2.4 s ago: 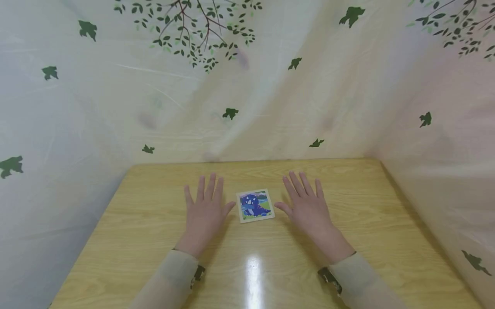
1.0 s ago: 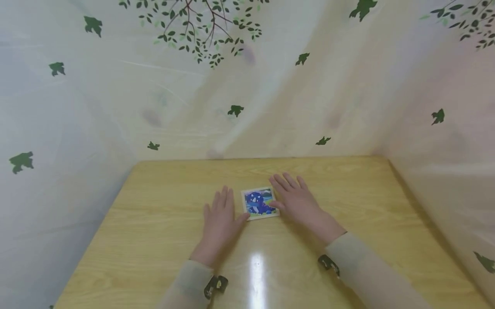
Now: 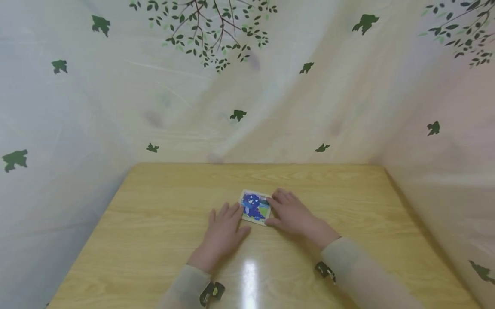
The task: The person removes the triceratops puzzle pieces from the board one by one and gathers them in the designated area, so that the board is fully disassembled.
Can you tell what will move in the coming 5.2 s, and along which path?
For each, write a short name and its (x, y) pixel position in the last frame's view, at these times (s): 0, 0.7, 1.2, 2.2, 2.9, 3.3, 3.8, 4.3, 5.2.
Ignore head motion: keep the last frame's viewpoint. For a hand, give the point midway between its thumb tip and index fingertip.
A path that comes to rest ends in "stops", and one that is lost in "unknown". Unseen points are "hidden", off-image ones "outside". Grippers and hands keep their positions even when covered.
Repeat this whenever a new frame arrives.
wooden triceratops puzzle board: (256, 208) (250, 209) (251, 209) (251, 211) (250, 210) (250, 210) (251, 210) (249, 211) (237, 210)
blue and white puzzle piece: (250, 198) (246, 198) (246, 199) (247, 199) (247, 198) (247, 197) (247, 195) (247, 191) (264, 189)
dark blue puzzle piece: (258, 201) (253, 202) (253, 203) (253, 203) (253, 203) (253, 203) (253, 203) (250, 203) (238, 202)
teal and light blue puzzle piece: (265, 203) (261, 205) (261, 206) (261, 206) (261, 206) (261, 206) (261, 206) (259, 204) (246, 202)
right hand: (268, 209) (263, 203) (248, 194) (247, 197) (247, 196) (250, 195) (248, 194) (248, 186) (266, 185)

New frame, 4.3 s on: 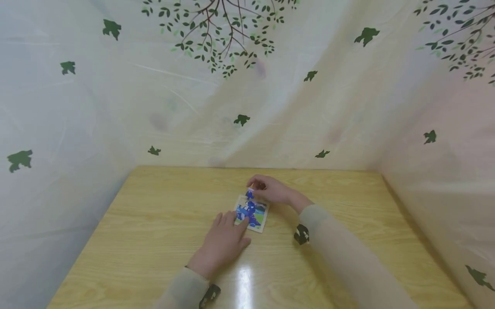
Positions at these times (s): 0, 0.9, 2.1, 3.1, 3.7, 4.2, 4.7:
wooden triceratops puzzle board: (251, 214) (240, 213) stops
blue and white puzzle piece: (250, 194) (266, 193) (271, 204) stops
dark blue puzzle piece: (252, 206) (240, 205) stops
teal and light blue puzzle piece: (261, 208) (249, 205) stops
right hand: (251, 190) (268, 189) (272, 201) (271, 200) (271, 198) (269, 185) (254, 186)

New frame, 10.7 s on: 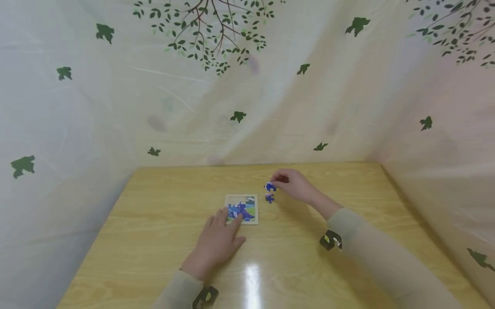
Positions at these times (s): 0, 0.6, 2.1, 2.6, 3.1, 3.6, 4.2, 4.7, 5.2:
dark blue puzzle piece: (270, 187) (280, 193) (283, 196) (283, 197) (282, 197) (283, 197) (283, 198) (283, 198) hidden
right hand: (272, 184) (282, 188) (285, 192) (285, 193) (284, 193) (285, 193) (282, 187) (267, 187) (255, 192)

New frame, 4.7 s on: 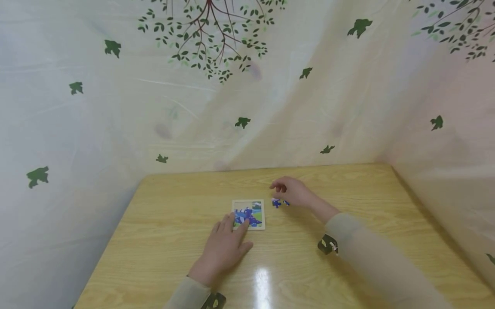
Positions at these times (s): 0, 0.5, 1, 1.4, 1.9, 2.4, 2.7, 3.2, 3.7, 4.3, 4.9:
right hand: (273, 192) (261, 197) (255, 202) (255, 205) (255, 206) (254, 207) (255, 207) (254, 207) (255, 207) stops

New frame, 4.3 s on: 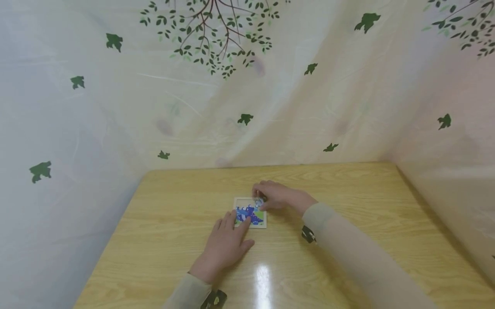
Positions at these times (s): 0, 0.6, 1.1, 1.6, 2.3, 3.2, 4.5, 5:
teal and light blue puzzle piece: (260, 202) (259, 202) (259, 201) (257, 198) (273, 190) (303, 194) (307, 201) (307, 201)
right hand: (256, 203) (259, 202) (260, 201) (259, 196) (273, 187) (301, 189) (305, 195) (305, 195)

